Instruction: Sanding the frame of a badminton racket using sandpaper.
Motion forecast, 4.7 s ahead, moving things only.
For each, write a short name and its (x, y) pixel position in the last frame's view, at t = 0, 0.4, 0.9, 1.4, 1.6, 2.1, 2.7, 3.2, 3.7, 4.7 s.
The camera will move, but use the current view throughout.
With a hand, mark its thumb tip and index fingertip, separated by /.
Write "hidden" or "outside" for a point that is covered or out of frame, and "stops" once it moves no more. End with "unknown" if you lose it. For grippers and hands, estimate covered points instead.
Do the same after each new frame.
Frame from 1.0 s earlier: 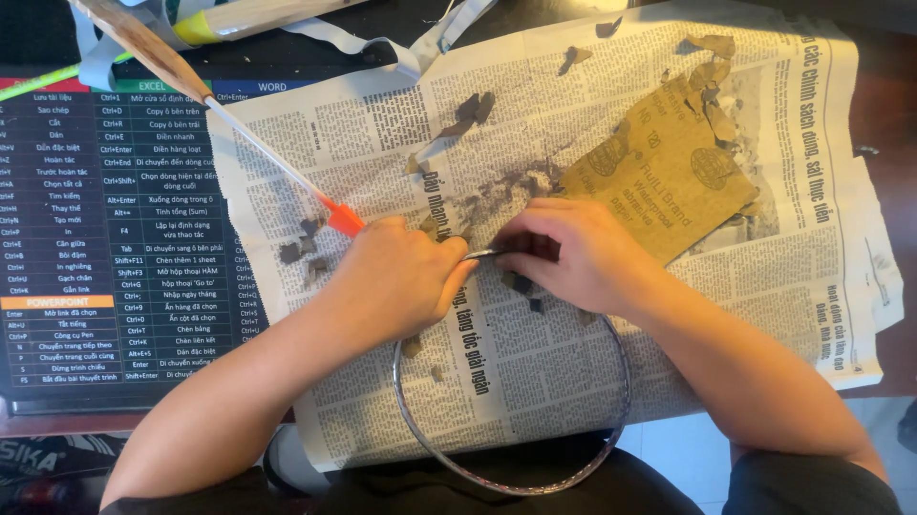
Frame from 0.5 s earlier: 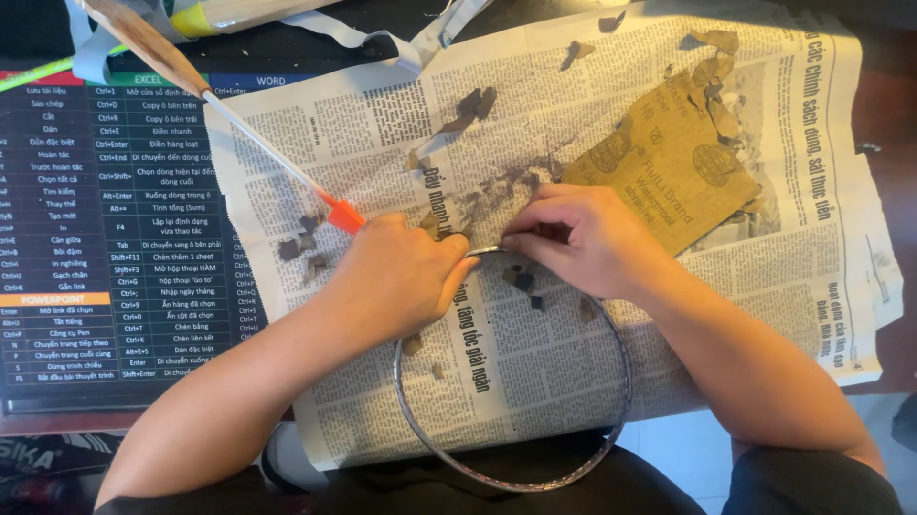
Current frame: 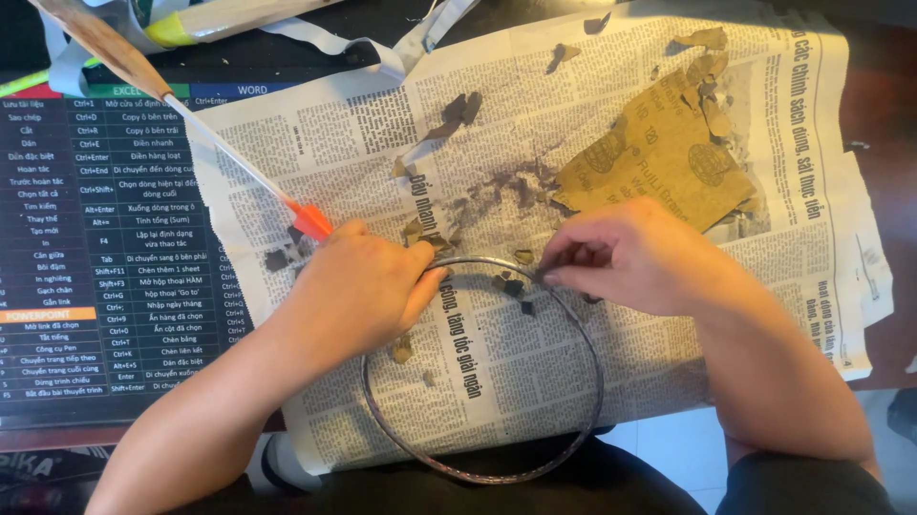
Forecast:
small folded piece of sandpaper: (552, 267) (524, 264) (520, 261) (521, 260) (523, 263) (517, 260) (523, 261) (512, 259) (523, 263) hidden
left hand: (445, 279)/(412, 277) (456, 276)/(412, 280) (456, 270)/(415, 280) (455, 269)/(413, 281) (457, 270)/(414, 281) (456, 271)/(413, 282) (456, 268)/(414, 281) (454, 267)/(408, 282) (451, 265)/(411, 285) (461, 268)/(421, 278)
right hand: (557, 282)/(543, 265) (535, 275)/(532, 257) (520, 271)/(526, 259) (522, 273)/(531, 264) (526, 275)/(532, 265) (519, 271)/(523, 262) (522, 271)/(529, 261) (513, 271)/(520, 261) (522, 278)/(532, 270) (598, 309)/(592, 291)

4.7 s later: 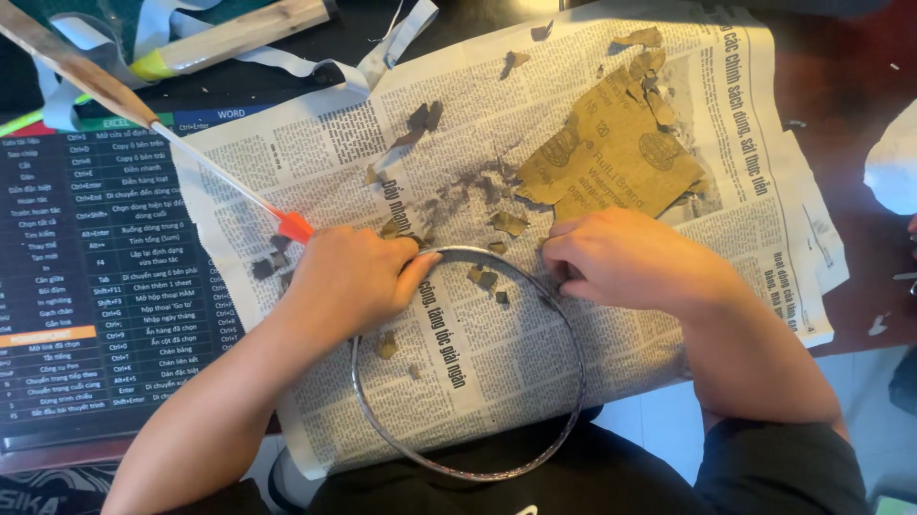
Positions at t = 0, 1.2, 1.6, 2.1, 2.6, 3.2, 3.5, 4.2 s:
unstrung badminton racket with wooden handle and orange cone: (295, 226) (302, 220) (293, 211) (287, 202) (281, 192) (279, 201) stops
small folded piece of sandpaper: hidden (487, 244) (486, 253) (469, 273) (473, 265) (453, 266) (431, 268) (425, 269)
left hand: (434, 259)/(400, 274) (417, 281)/(417, 257) (420, 267)/(406, 266) (421, 256)/(399, 267) (366, 285)/(402, 271) (410, 282)/(376, 281) stops
right hand: (568, 290)/(561, 274) (485, 256)/(478, 243) (472, 266)/(467, 254) (458, 289)/(457, 276) (461, 280)/(455, 266) (458, 279)/(457, 266) (449, 291)/(441, 280) (459, 300)/(430, 279)

